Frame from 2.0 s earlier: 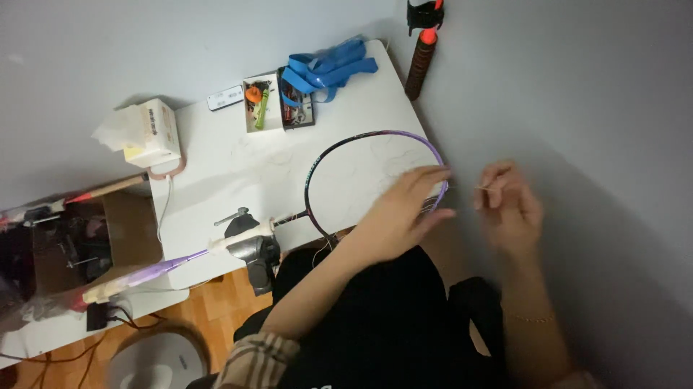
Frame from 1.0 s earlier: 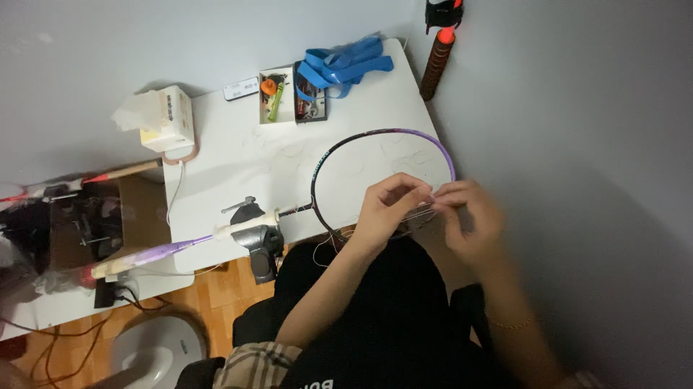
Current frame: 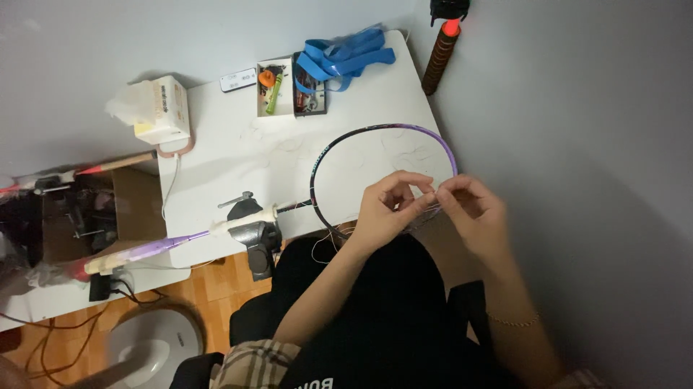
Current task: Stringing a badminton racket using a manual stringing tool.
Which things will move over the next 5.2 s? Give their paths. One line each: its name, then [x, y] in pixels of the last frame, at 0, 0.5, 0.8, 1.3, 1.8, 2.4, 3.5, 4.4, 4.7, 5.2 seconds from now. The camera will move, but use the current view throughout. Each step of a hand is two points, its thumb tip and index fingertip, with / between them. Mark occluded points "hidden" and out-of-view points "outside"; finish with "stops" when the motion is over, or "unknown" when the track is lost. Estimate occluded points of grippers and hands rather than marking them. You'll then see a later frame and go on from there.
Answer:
left hand: [430, 200]/[431, 183] [432, 202]/[431, 189] [434, 203]/[431, 189] [427, 196]/[425, 187] [427, 200]/[425, 191] [427, 199]/[428, 190] [425, 195]/[424, 187] [429, 199]/[430, 191] [426, 196]/[427, 190] [419, 189]/[425, 189]

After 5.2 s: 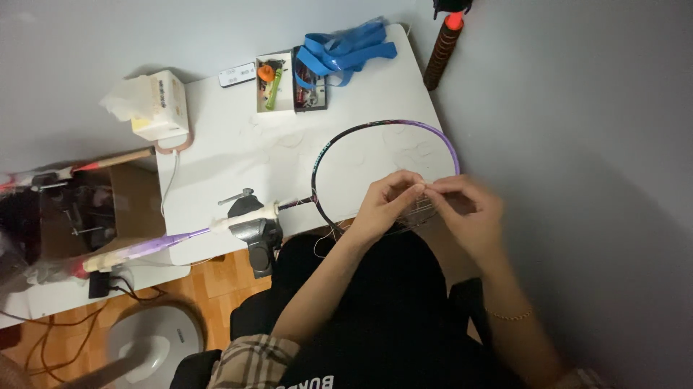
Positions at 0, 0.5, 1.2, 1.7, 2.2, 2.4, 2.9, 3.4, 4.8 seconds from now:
white badminton string: [422, 204] [425, 207] [438, 205] [426, 205] [387, 218] [379, 223] [336, 230] [303, 193] [288, 218]
left hand: [418, 189]/[425, 189] [424, 197]/[426, 194] [432, 209]/[434, 203] [411, 188]/[418, 178] [359, 232]/[350, 218] [342, 232]/[335, 225] [276, 216]/[288, 217] [212, 98]/[217, 94] [85, 95]/[104, 86]
right hand: [429, 194]/[429, 187] [433, 198]/[434, 196] [444, 193]/[448, 184] [484, 183]/[478, 186] [482, 175]/[485, 175] [456, 183]/[457, 176] [357, 220]/[353, 213] [294, 178]/[304, 190] [288, 206]/[296, 217]

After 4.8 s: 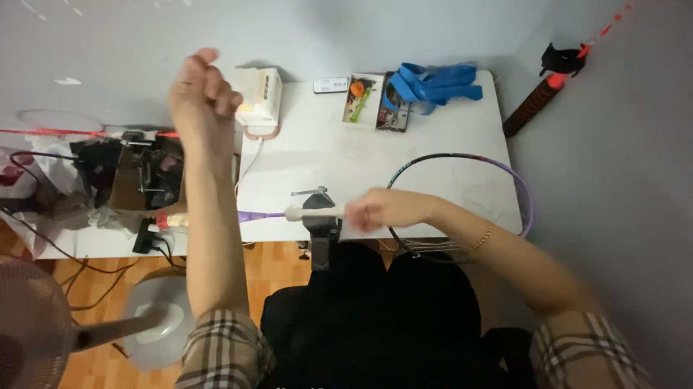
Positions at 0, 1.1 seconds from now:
left hand: [215, 69]/[231, 65] [224, 91]/[264, 100]
right hand: [352, 210]/[356, 223] [371, 211]/[366, 218]

